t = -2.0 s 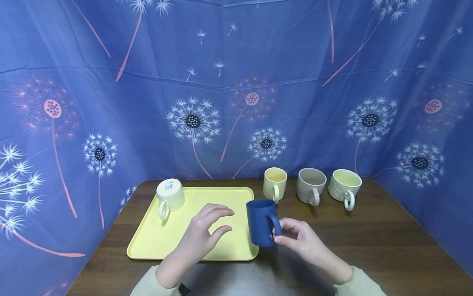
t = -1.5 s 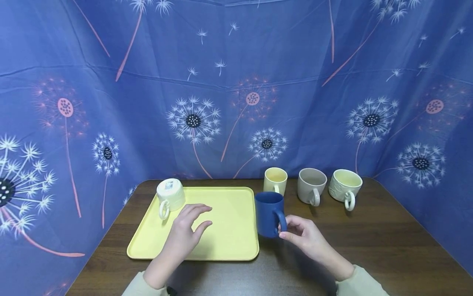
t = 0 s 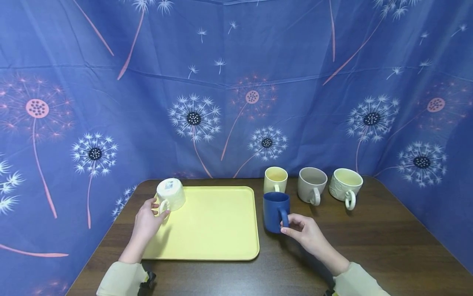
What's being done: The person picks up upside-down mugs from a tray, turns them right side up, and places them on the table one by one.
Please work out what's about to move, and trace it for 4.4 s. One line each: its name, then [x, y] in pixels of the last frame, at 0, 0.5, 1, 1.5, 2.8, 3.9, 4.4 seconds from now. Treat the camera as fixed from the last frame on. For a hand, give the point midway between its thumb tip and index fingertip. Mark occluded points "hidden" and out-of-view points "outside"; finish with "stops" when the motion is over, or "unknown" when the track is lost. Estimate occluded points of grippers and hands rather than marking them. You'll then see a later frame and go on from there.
white embossed mug: [171, 195] [171, 191] [171, 191] [172, 192] [174, 195] [183, 203] [188, 210]
left hand: [163, 207] [164, 215] [164, 216] [166, 215] [170, 205] [177, 208] [182, 212]
right hand: [286, 229] [286, 227] [285, 232] [284, 238] [284, 244] [289, 240] [296, 233]

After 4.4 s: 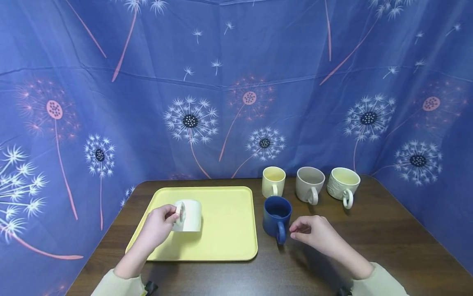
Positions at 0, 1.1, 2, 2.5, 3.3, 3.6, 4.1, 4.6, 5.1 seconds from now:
white embossed mug: [187, 215] [206, 225] [222, 240] [230, 249] [241, 258] [245, 258] [250, 256] [255, 249] [260, 245]
left hand: [181, 217] [199, 224] [215, 236] [226, 243] [235, 249] [240, 245] [245, 239] [248, 231] [253, 227]
right hand: [296, 236] [282, 217] [248, 223] [240, 228] [242, 240] [246, 238] [252, 234] [260, 226] [268, 221]

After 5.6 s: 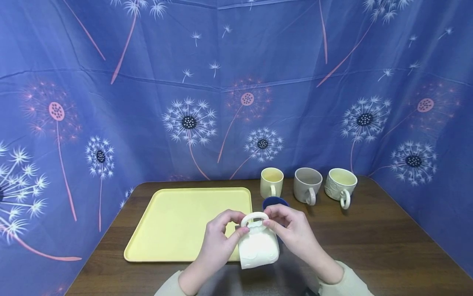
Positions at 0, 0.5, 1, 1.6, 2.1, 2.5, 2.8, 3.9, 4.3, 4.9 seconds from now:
white embossed mug: [258, 245] [254, 246] [247, 247] [241, 250] [240, 254] [241, 251] [243, 247] [250, 217] [259, 209] [279, 197]
left hand: [253, 226] [254, 226] [253, 226] [253, 228] [259, 235] [260, 236] [262, 235] [249, 216] [235, 211] [222, 210]
right hand: [267, 221] [270, 225] [268, 229] [266, 238] [262, 244] [263, 249] [263, 250] [276, 238] [286, 231] [306, 219]

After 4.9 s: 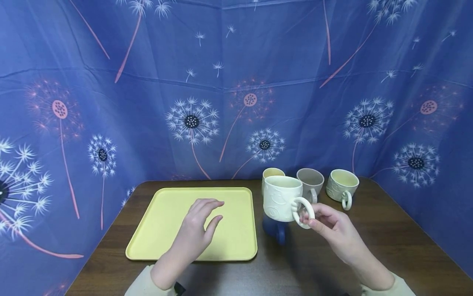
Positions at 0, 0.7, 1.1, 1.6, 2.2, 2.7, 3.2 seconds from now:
white embossed mug: [283, 198] [308, 198] [318, 204] [322, 209] [319, 217] [315, 221] [315, 222]
left hand: [226, 212] [211, 219] [208, 224] [204, 227] stops
right hand: [311, 221] [332, 221] [338, 226] [338, 234] [335, 243] [331, 249] [332, 255]

